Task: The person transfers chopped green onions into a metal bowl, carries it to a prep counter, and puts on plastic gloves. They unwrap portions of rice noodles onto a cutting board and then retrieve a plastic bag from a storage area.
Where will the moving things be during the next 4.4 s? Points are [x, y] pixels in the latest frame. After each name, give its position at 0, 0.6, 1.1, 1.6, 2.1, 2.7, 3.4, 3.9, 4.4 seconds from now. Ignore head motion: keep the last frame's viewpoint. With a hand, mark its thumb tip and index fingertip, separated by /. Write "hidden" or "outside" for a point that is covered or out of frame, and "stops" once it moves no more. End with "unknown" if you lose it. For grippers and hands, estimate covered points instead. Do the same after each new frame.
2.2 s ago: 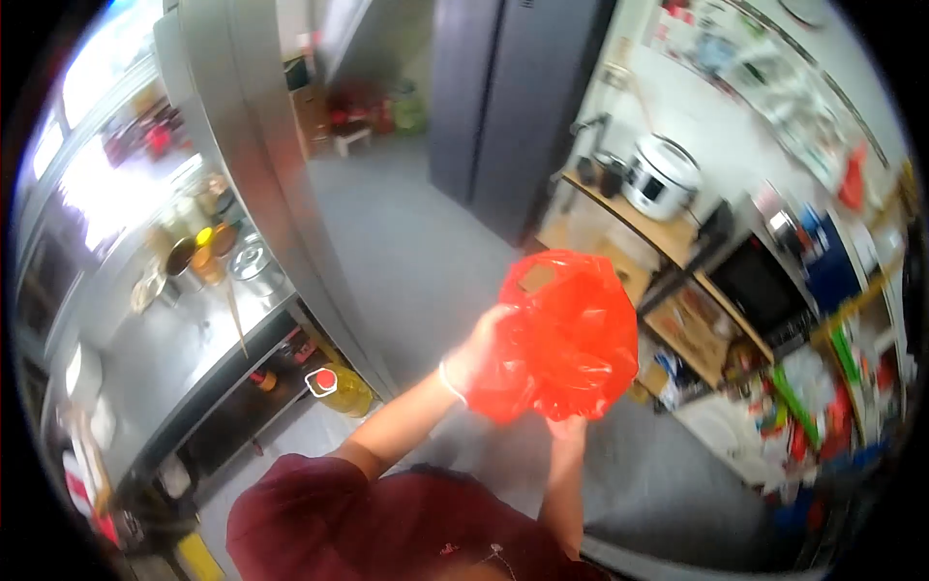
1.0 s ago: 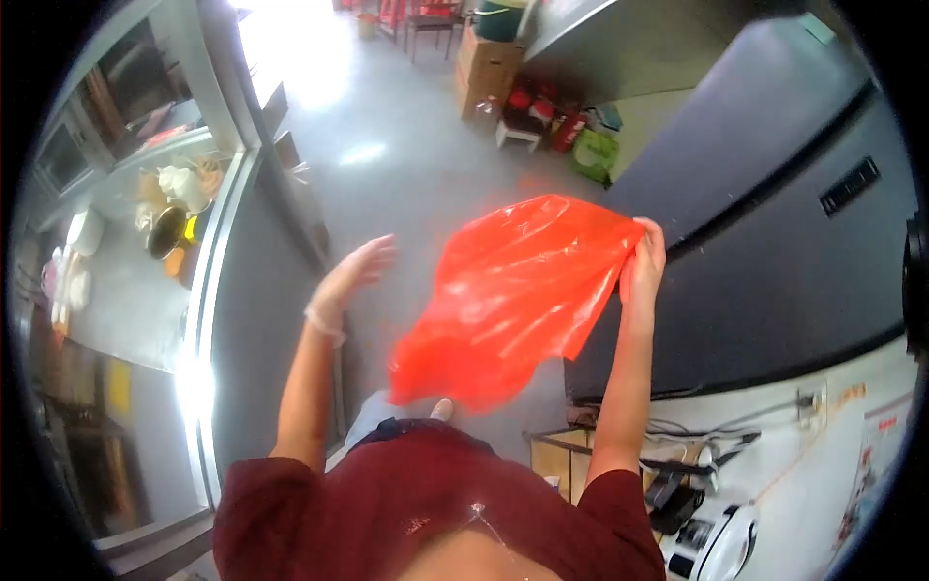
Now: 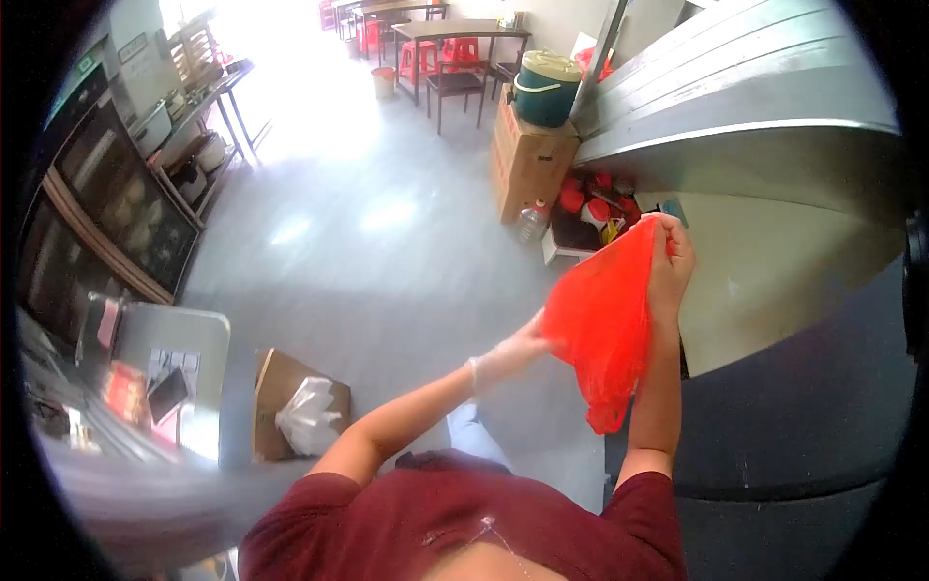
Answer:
empty red plastic bag: [607, 320] [447, 108] [450, 19] [449, 13] [451, 20] [507, 20] [533, 28] [541, 19] [540, 51]
left hand: [564, 347]/[566, 314] [402, 80]/[418, 83] [416, 25]/[414, 23] outside [450, 0]/outside [493, 11]/[498, 10] [533, 24]/[535, 29] [548, 14]/[550, 20] [554, 4]/[558, 8]
right hand: [653, 222]/[646, 217] [513, 74]/[509, 72] [490, 50]/[486, 48] [471, 24]/[478, 15] [471, 33]/[475, 35] [527, 24]/[526, 25] [541, 15]/[556, 26] [552, 21]/[567, 22] [535, 44]/[537, 55]

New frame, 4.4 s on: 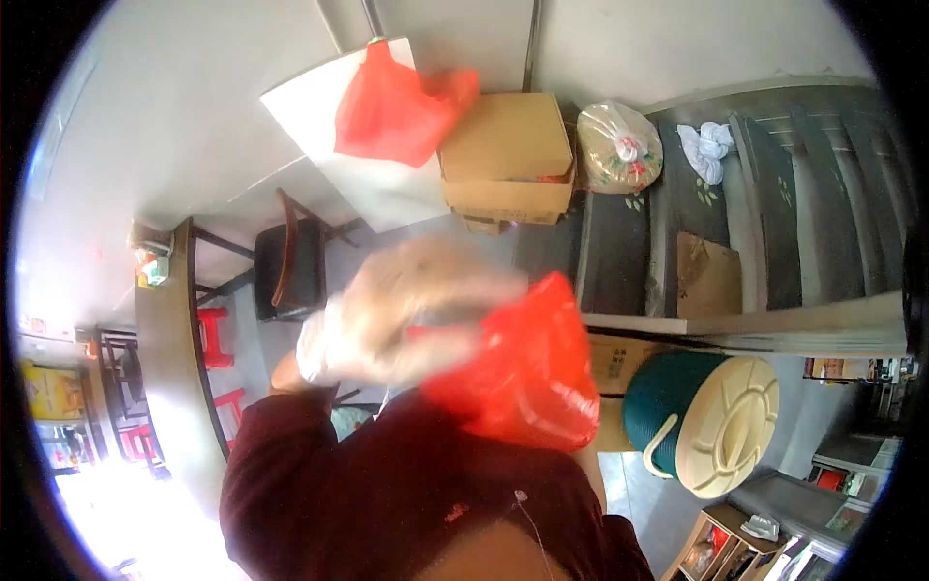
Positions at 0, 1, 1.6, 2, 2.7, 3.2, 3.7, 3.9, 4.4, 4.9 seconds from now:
empty red plastic bag: [525, 370] [464, 162] [517, 136] [561, 193] [601, 201] [595, 162] [561, 141] [560, 143] hidden hidden
brown cardboard box with flaps: [505, 157] [505, 157] [505, 157] [505, 157] [517, 152] [508, 161] [523, 132] [521, 134] [528, 140] [540, 133]
left hand: [491, 375]/[514, 326] [460, 147]/[479, 155] [492, 114]/[507, 111] [538, 162]/[565, 170] [577, 136]/[567, 134] [565, 144]/[559, 145] [571, 124]/[560, 126] [566, 127]/[556, 128] [579, 143]/[569, 142] [548, 174]/[559, 163]
right hand: [516, 395]/[510, 368] [496, 165]/[541, 149] [532, 153]/[539, 148] [573, 210]/[599, 200] [608, 204]/[617, 209] [596, 168]/[607, 166] [554, 152]/[557, 143] [550, 148]/[553, 142] [576, 158]/[571, 165] [557, 217]/[560, 222]

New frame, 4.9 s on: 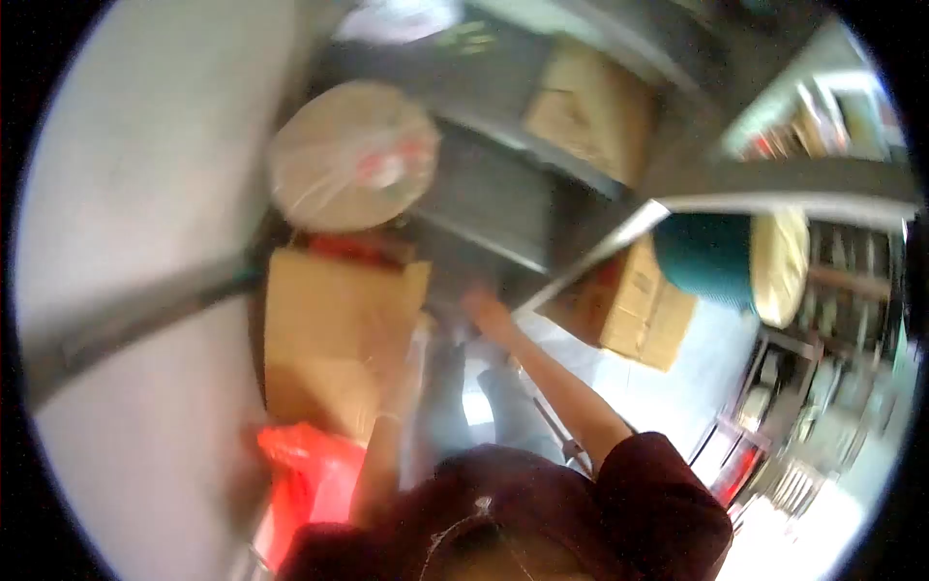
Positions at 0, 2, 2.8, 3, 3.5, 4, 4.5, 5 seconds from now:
left hand: [415, 341]/[394, 313] [812, 254]/[806, 254] [808, 78]/[804, 79] [795, 56]/[789, 55] outside/[748, 0] outside outside [783, 11]/[780, 13]
right hand: [462, 315]/[462, 303] [760, 333]/[757, 334] [771, 159]/[769, 163] [773, 145]/[771, 148] [758, 22]/[756, 24] [749, 55]/[749, 59] [758, 5]/[756, 7] [764, 33]/[763, 33]

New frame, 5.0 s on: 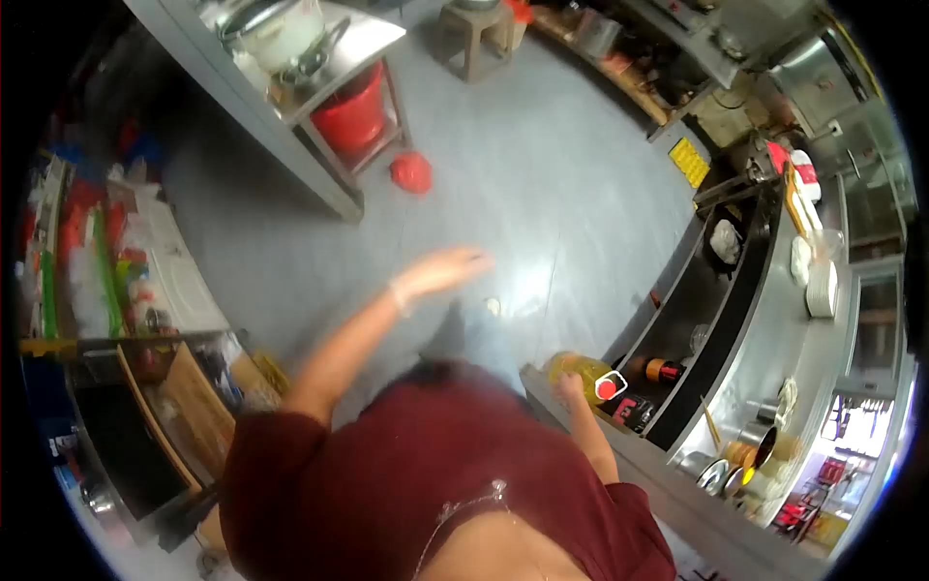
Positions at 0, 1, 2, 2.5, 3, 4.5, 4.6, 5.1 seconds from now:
small filled red plastic bag: [411, 171] [411, 171] [411, 171] [411, 171] [411, 171] [405, 174] [430, 178] [573, 291]
left hand: [486, 263]/[482, 262] [308, 69]/[312, 74] [283, 81]/[288, 89] [304, 75]/[309, 84] [382, 44]/[385, 55] [391, 190]/[386, 191] [414, 192]/[408, 194] [554, 285]/[547, 282]
right hand: [559, 372]/[557, 376] [472, 172]/[472, 179] [462, 160]/[465, 167] [467, 167]/[467, 175] [478, 247]/[474, 254] [417, 283]/[421, 283] [416, 285]/[419, 287] [470, 291]/[466, 297]

